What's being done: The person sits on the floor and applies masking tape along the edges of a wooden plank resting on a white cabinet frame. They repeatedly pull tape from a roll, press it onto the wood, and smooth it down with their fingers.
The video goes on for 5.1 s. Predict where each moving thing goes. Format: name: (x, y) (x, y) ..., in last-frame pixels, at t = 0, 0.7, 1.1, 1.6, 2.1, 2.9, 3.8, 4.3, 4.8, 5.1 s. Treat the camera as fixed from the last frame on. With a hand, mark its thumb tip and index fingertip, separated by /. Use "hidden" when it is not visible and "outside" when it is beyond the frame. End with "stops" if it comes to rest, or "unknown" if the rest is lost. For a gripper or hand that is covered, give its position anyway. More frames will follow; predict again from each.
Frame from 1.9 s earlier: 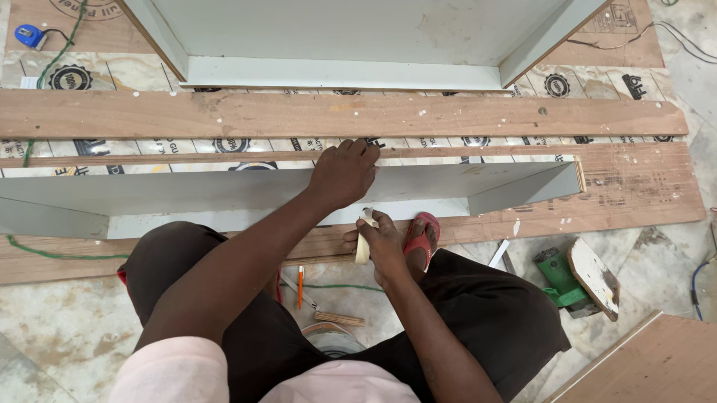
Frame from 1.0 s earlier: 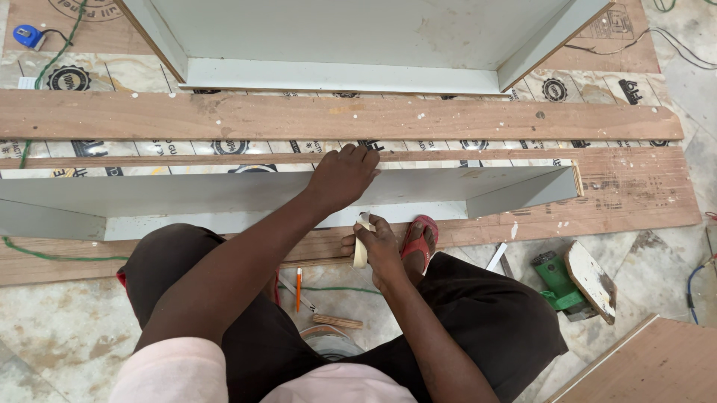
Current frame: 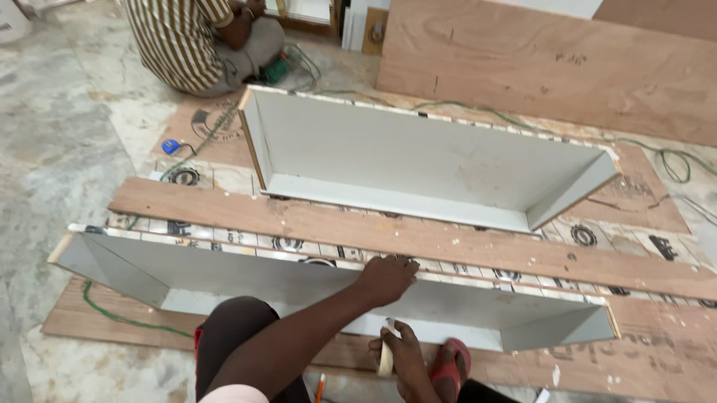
roll of masking tape: (385, 354) (395, 330) (396, 335) (407, 329) (447, 308) (444, 294) (441, 296) (423, 307) (405, 313) (404, 314)
left hand: (414, 283)/(411, 270) (405, 265)/(408, 253) (407, 273)/(401, 269) (389, 234)/(386, 230) (426, 275)/(424, 276) (451, 276)/(437, 272) (447, 278)/(437, 274) (436, 262)/(425, 259) (421, 259)/(412, 255) (421, 258)/(411, 255)
right hand: (384, 330)/(390, 323) (393, 308)/(396, 302) (394, 312)/(393, 307) (404, 306)/(404, 299) (450, 289)/(455, 280) (444, 277)/(446, 270) (437, 285)/(457, 267) (427, 292)/(430, 289) (414, 292)/(409, 289) (412, 291)/(408, 293)

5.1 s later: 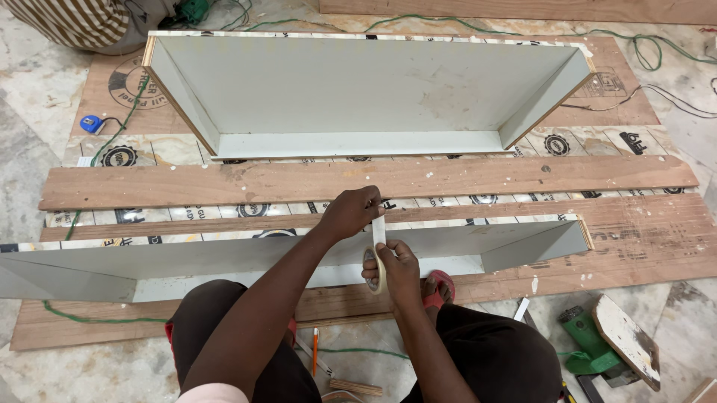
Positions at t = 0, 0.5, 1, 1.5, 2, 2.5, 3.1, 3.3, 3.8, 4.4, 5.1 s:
roll of masking tape: (375, 269) (377, 270) (376, 271) (375, 271) (375, 271) (375, 271) (374, 266) (373, 263) (371, 267) (371, 271) (361, 269)
left hand: (384, 210)/(374, 208) (384, 210)/(373, 210) (383, 211)/(373, 210) (384, 210)/(374, 209) (384, 211)/(373, 210) (384, 212)/(373, 211) (383, 216)/(373, 214) (383, 218)/(372, 216) (377, 230)/(367, 229) (383, 243)/(373, 231) (378, 243)/(374, 222)

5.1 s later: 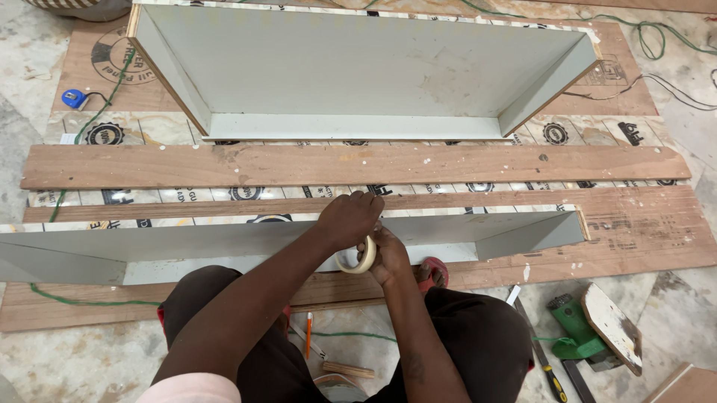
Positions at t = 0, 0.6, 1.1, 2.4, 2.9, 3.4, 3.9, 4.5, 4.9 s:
roll of masking tape: (355, 253) (362, 265) (364, 268) (357, 251) (358, 244) (352, 250) stops
left hand: (374, 227)/(371, 206) (370, 221)/(379, 202) (376, 221)/(370, 199) (364, 229)/(350, 218) (365, 215)/(353, 214) (361, 196)/(354, 195) stops
right hand: (373, 226)/(367, 226) (367, 243)/(365, 244) (364, 247)/(366, 242) (354, 239)/(364, 219) (363, 231)/(385, 215) (357, 229)/(364, 224) (356, 229)/(361, 226) stops

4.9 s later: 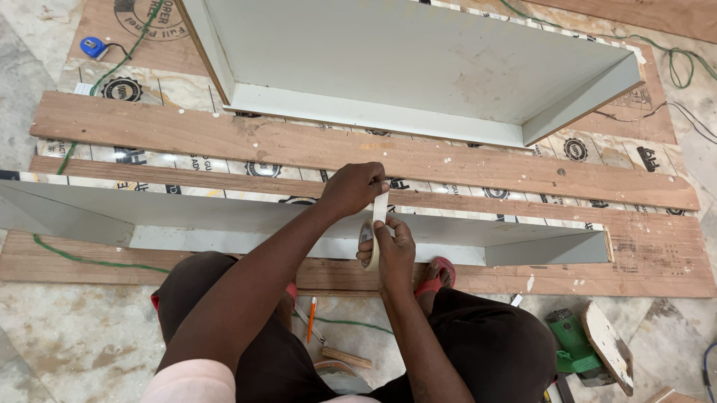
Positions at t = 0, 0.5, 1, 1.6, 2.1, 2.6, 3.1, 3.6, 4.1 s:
roll of masking tape: (370, 245) (368, 246) (366, 245) (361, 244) (360, 240) (357, 242) (356, 240) (334, 248) (364, 267)
long narrow white cabinet frame: (294, 223) (294, 223) (294, 223) (294, 223) (294, 223) (294, 223) (294, 223) (294, 223) (332, 221)
left hand: (387, 187)/(378, 189) (387, 187)/(376, 188) (384, 188)/(375, 189) (382, 199)/(369, 199) (372, 204)/(360, 200) (380, 215)/(359, 206) (375, 216)/(367, 201) (382, 221)/(370, 207) (353, 217)/(365, 189)
right hand: (379, 223)/(377, 219) (377, 224)/(376, 219) (377, 218)/(372, 222) (374, 216)/(375, 226) (371, 211)/(371, 222) (370, 212)/(368, 224) (370, 218)/(365, 219) (356, 224)/(348, 228) (364, 248)/(369, 241)

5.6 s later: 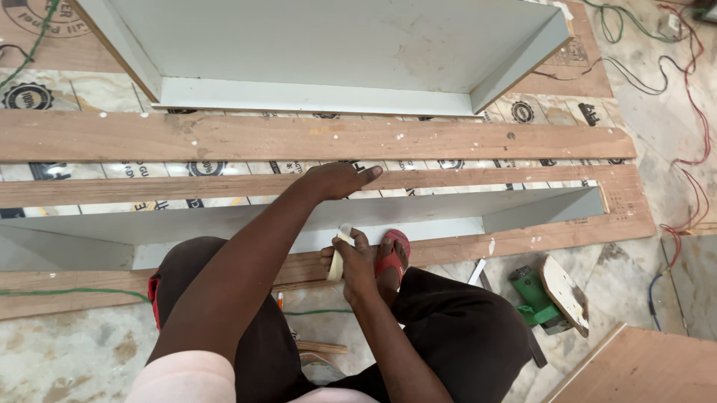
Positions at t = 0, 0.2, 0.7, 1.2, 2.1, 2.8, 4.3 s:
roll of masking tape: (338, 256) (343, 255) (367, 239) (374, 227) (365, 227) (363, 228) (353, 230)
left hand: (379, 167)/(352, 194) (370, 171)/(338, 194) (372, 217)/(357, 206) (380, 193)/(368, 192) (373, 175)/(362, 178) (372, 176)/(361, 179) (356, 195)/(342, 197)
right hand: (335, 239)/(341, 231) (343, 237)/(346, 229) (363, 227)/(370, 209) (377, 215)/(396, 198) (372, 205)/(376, 203) (372, 205)/(372, 202) (361, 201)/(363, 211)

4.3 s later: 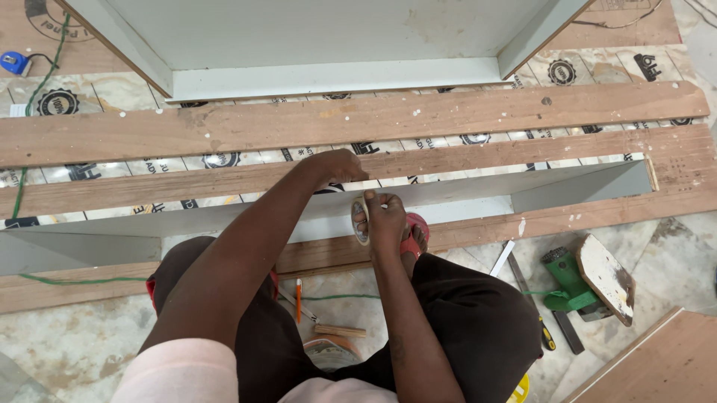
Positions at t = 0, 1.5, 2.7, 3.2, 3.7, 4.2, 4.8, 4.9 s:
roll of masking tape: (361, 219) (338, 237) (348, 222) (343, 223) (340, 223) stops
left hand: (366, 182)/(351, 184) (374, 196)/(365, 179) (354, 187)/(339, 185) (351, 170)/(340, 170) (348, 169)/(339, 170) (350, 173)/(338, 173) (347, 184)/(337, 181) (344, 181)/(339, 177)
right hand: (368, 190)/(372, 199) (362, 211)/(355, 213) (348, 211)/(371, 190) (348, 207)/(357, 201) (347, 206)/(355, 201) (346, 199)/(350, 205) stops

